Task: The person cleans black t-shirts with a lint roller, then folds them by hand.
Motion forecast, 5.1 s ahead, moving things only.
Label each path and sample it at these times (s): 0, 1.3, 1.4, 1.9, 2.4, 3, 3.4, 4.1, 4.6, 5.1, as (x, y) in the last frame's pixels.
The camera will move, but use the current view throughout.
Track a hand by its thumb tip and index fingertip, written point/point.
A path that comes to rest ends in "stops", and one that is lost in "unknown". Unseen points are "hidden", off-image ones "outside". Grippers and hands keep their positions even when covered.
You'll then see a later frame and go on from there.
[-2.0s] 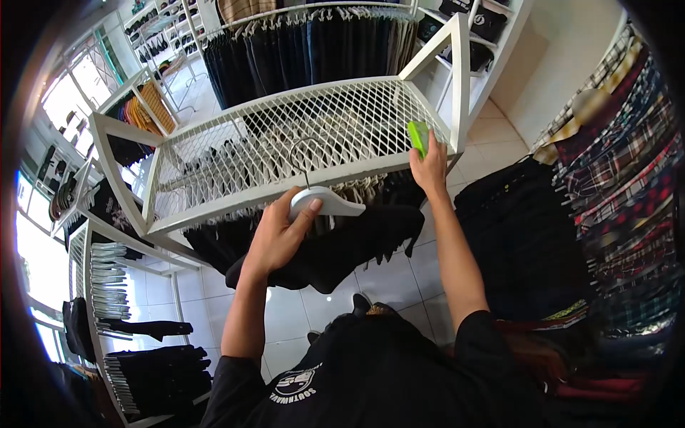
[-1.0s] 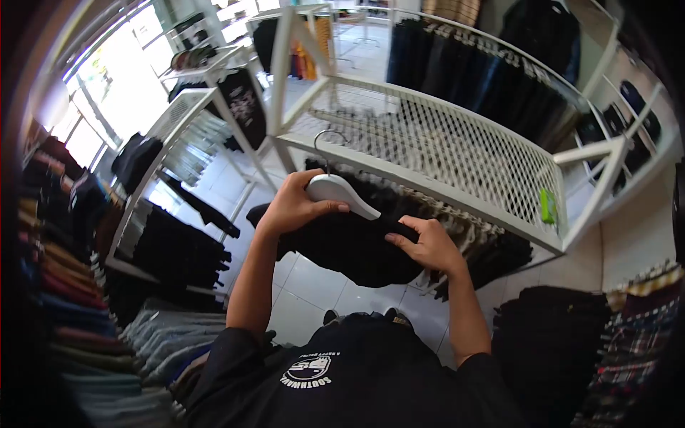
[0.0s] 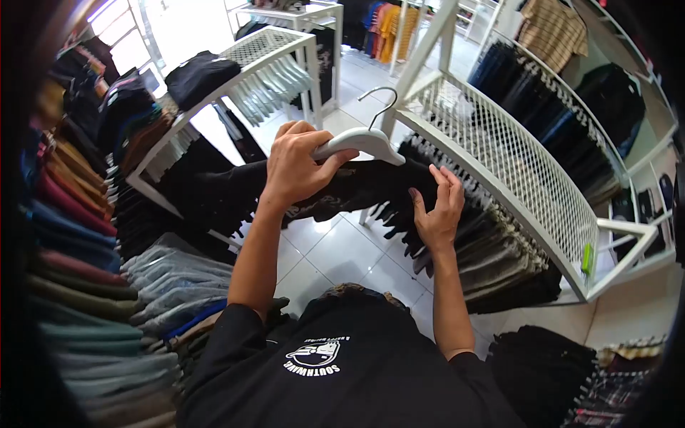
black t-shirt with silver lettering: (326, 193) (563, 173) (553, 164) (515, 178) (513, 176) (515, 176) (513, 174) (516, 173) (514, 175) (508, 182)
white clothes hanger: (364, 140) (596, 120) (585, 109) (542, 128) (544, 132) (536, 144) (532, 129) hidden hidden hidden
left hand: (354, 156)/(332, 151) (558, 95)/(540, 80) (557, 87)/(536, 76) (520, 114)/(506, 109) (521, 103)/(513, 113) (518, 108)/(509, 109) (519, 108)/(512, 109) (519, 103)/(512, 106) (515, 103)/(508, 104) (520, 114)/(509, 110)
right hand: (416, 189)/(434, 168) (616, 175)/(617, 181) (606, 156)/(606, 163) (559, 155)/(563, 162) (548, 140)/(552, 138) (555, 159)/(554, 160) (534, 126)/(534, 126) (535, 135)/(530, 135) (542, 133)/(540, 139) (541, 153)/(542, 160)

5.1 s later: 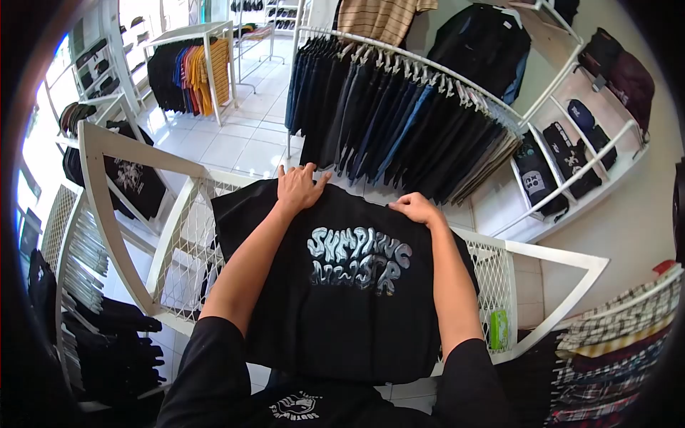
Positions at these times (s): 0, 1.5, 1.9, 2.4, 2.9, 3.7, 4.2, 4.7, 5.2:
black t-shirt with silver lettering: (348, 278) (344, 273) (345, 275) (346, 278) (352, 298) (353, 340) (350, 356) (354, 380) (353, 375)
left hand: (331, 173)/(314, 169) (316, 157)/(309, 160) (313, 157)/(307, 161) (316, 160)/(309, 159) (302, 349)/(297, 343) (341, 427)/(329, 411) outside/(323, 425) outside outside/(327, 423)
right hand: (389, 204)/(394, 208) (352, 201)/(366, 182) (350, 197)/(359, 198) (383, 189)/(390, 178) (398, 336)/(404, 324) (360, 401)/(368, 397) (361, 417)/(379, 401) outside/(359, 427) (389, 419)/(382, 415)

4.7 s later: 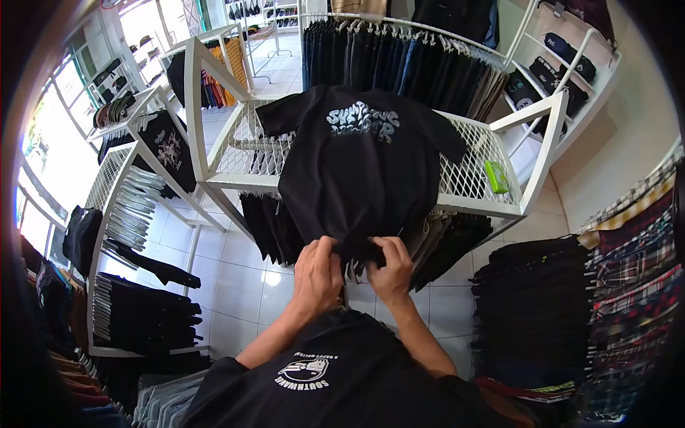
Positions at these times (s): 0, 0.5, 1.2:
left hand: (337, 255)/(336, 249) (350, 254)/(342, 231) (282, 196)/(292, 167)
right hand: (370, 257)/(374, 238) (398, 215)/(392, 216) (386, 211)/(387, 195)

